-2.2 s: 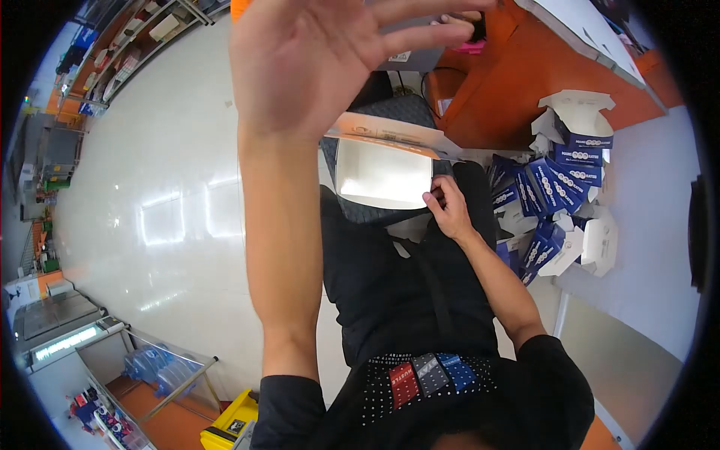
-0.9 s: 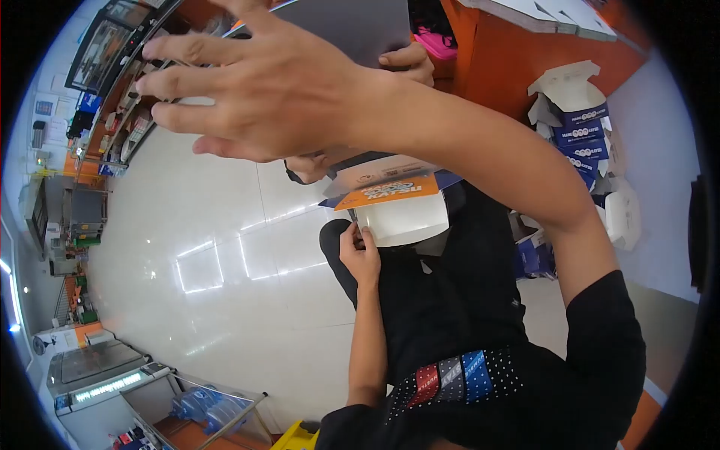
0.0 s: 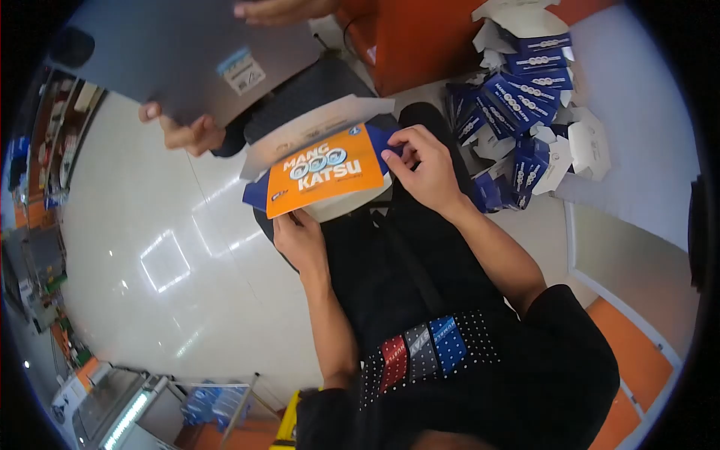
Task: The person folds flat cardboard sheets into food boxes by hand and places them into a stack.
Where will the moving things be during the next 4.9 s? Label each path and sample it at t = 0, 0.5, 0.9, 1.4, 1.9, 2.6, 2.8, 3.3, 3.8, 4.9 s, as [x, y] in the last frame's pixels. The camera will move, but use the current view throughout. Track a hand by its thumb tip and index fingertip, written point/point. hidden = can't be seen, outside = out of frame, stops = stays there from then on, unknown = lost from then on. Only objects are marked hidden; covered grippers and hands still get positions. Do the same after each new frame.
stack of orange and blue food boxes: [326, 174] [330, 176] [326, 171] [337, 172] [343, 172] [377, 169] [352, 177] [348, 184] [330, 166] [336, 160]
left hand: [296, 207]/[286, 201] [288, 193]/[275, 190] [286, 190]/[275, 183] [292, 194]/[285, 188] [296, 195]/[290, 189] [321, 296]/[248, 206] [55, 126]/[41, 103] [86, 113]/[62, 105] [283, 215]/[275, 209] [285, 172]/[236, 188]
right hand: [389, 153]/[395, 144] [381, 162]/[388, 142] [373, 145]/[376, 131] [381, 150]/[376, 140] [384, 148]/[376, 135] [398, 158]/[396, 137] [396, 169]/[399, 141] [389, 171]/[386, 145] [380, 144]/[385, 135] [515, 52]/[515, 34]

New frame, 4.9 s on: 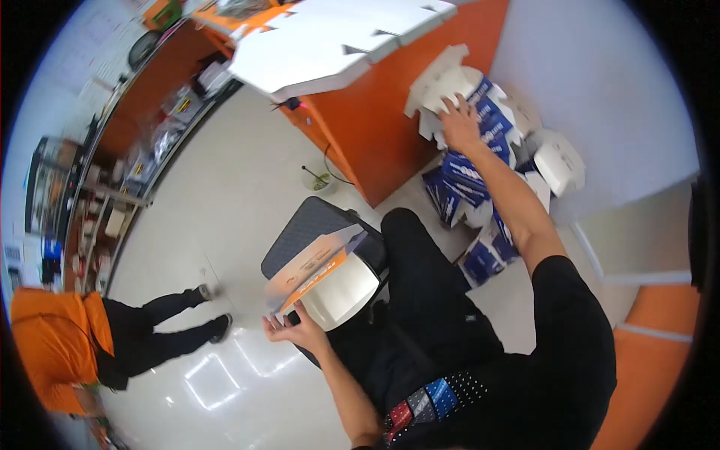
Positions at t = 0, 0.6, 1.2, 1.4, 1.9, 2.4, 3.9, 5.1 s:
stack of orange and blue food boxes: [332, 283] [320, 278] [295, 275] [288, 277] [292, 271] [303, 276] [300, 276] [307, 287]
orange and blue food box: [456, 90] [372, 261] [328, 280] [322, 283] [320, 280] [317, 275] [329, 286] [334, 298]
left hand: [295, 301]/[263, 317] [284, 290]/[285, 289] [299, 310]/[287, 319] [315, 308]/[300, 312] [375, 272]/[358, 237] [360, 281]/[354, 263] [367, 293]/[373, 276] [346, 278]/[347, 276]
right hand: [447, 129]/[441, 113] [381, 327]/[381, 322] [343, 326]/[339, 323] [347, 331]/[339, 326] [390, 250]/[388, 245] [358, 253]/[356, 243] [363, 264]/[361, 257] [349, 262]/[355, 260]

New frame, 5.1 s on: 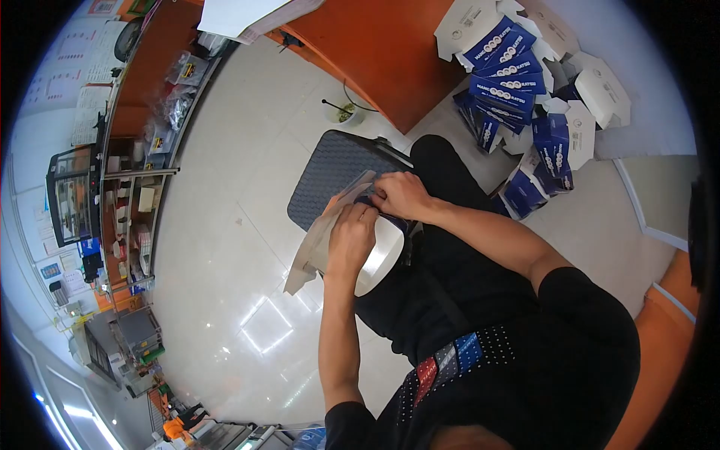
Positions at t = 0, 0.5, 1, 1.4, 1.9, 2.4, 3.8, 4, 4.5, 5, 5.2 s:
stack of orange and blue food boxes: [332, 231] [317, 224] [326, 225] [324, 220] [329, 220] [329, 220] [326, 216] [321, 226] [306, 230] [302, 242] [308, 242]
orange and blue food box: [480, 32] [480, 32] [480, 32] [480, 32] [480, 32] [484, 33] [359, 233] [362, 241] [342, 242] stops
left hand: [372, 218]/[373, 216] [372, 217]/[369, 201] [330, 267]/[314, 260] [328, 264]/[315, 257] [329, 263]/[318, 257] [328, 261]/[318, 255] [330, 270]/[323, 259] [327, 273]/[326, 266] [363, 207]/[358, 200] [351, 232]/[349, 211] [340, 225]/[343, 206]
right hand: [375, 200]/[382, 196] [377, 195]/[385, 193] [385, 210]/[390, 203] [386, 208]/[387, 202] [382, 203]/[385, 198] [474, 53]/[469, 33] [389, 264]/[378, 267] [392, 267]/[381, 269] [392, 243]/[388, 242] [360, 202]/[355, 192] [361, 205]/[357, 195]

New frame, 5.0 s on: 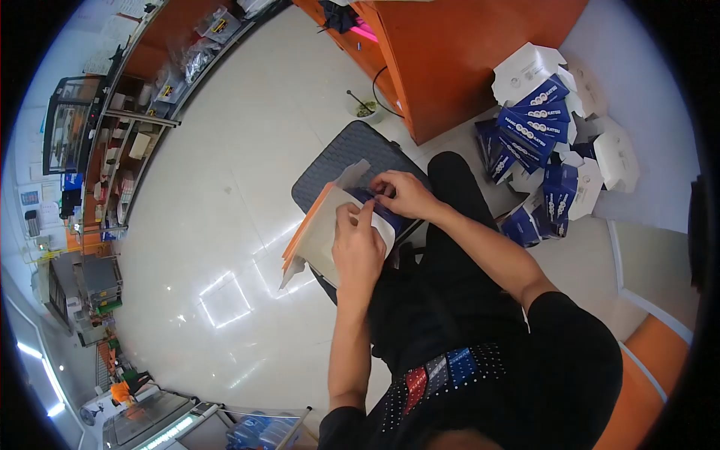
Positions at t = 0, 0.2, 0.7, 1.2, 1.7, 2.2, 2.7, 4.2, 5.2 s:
stack of orange and blue food boxes: [309, 225] [316, 227] [314, 223] [322, 226] [313, 215] [330, 221] [314, 212] [316, 213] [329, 205]
orange and blue food box: [341, 234] [345, 230] [342, 234] [347, 233] [350, 206] [352, 223] [350, 226] [349, 229] [362, 229]
left hand: [366, 226]/[370, 205] [356, 217]/[364, 199] [347, 216]/[358, 202] [357, 205]/[374, 196] [390, 220]/[392, 201] [396, 238]/[396, 226] [395, 236]/[396, 224] [331, 256]/[309, 246] [321, 253]/[312, 246]
right hand: [377, 199]/[373, 188] [377, 202]/[375, 192] [364, 200]/[365, 191] [374, 195]/[370, 188] [381, 192]/[377, 186] [411, 231]/[408, 224] [410, 231]/[401, 214] [392, 221]/[398, 217] [541, 99]/[538, 75]

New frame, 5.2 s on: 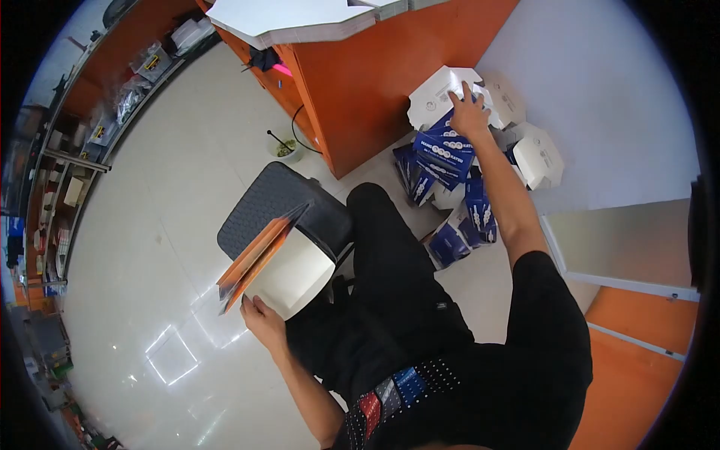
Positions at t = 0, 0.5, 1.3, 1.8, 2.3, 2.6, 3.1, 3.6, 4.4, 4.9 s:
stack of orange and blue food boxes: [257, 250] [256, 247] [267, 255] [222, 286] [254, 266] [255, 259] [258, 265] [256, 261] [241, 264] [245, 260]
orange and blue food box: [448, 101] [479, 78] [272, 273] [267, 276] [271, 272] [270, 269] [273, 272] [271, 263] [273, 275] [271, 276]
left hand: [255, 298]/[246, 291] [249, 295]/[238, 289] [249, 299]/[240, 285] [295, 260]/[301, 245] [283, 257]/[296, 243] [283, 249]/[299, 236] [288, 250]/[302, 240] [327, 268]/[323, 247] [323, 278]/[321, 263] [297, 285]/[270, 262]
right hand: [456, 119]/[452, 96] [505, 111]/[513, 104] [323, 290]/[317, 288] [326, 292]/[319, 287] [298, 235]/[298, 223] [300, 229]/[302, 224] [298, 230]/[300, 224] [302, 235]/[296, 230] [334, 264]/[325, 257] [308, 255]/[313, 249]

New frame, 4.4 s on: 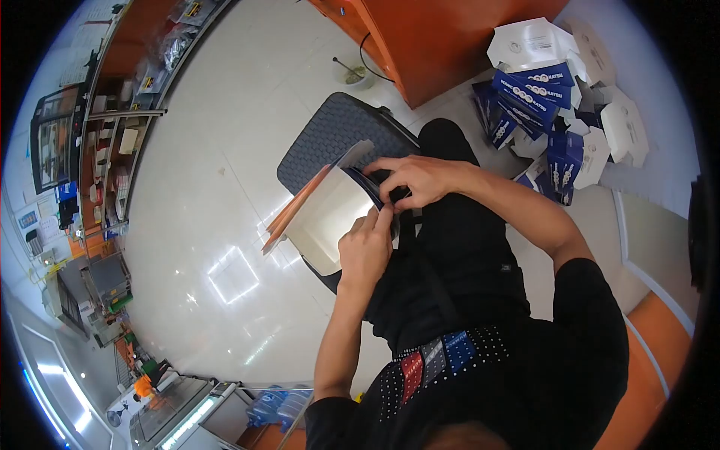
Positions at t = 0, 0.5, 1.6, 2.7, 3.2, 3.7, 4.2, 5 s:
stack of orange and blue food boxes: [298, 205] [303, 201] [303, 194] [324, 208] [310, 213] [308, 217] [299, 218] [306, 199]
orange and blue food box: [532, 54] [532, 54] [532, 54] [447, 234] [334, 211] [324, 219] [310, 219] [319, 222]
left hand: [388, 224]/[386, 208] [358, 230]/[330, 204] [302, 247]/[285, 234] [298, 246]/[285, 234] [299, 250]/[286, 238] [292, 269]/[280, 260] [340, 208]/[350, 196] [348, 215]/[361, 205]
right hand: [400, 210]/[391, 202] [372, 199]/[379, 192] [375, 168]/[386, 166] [513, 250]/[515, 236] [372, 237]/[364, 237] [374, 239]/[362, 239] [388, 204]/[379, 185] [368, 192]/[361, 175]

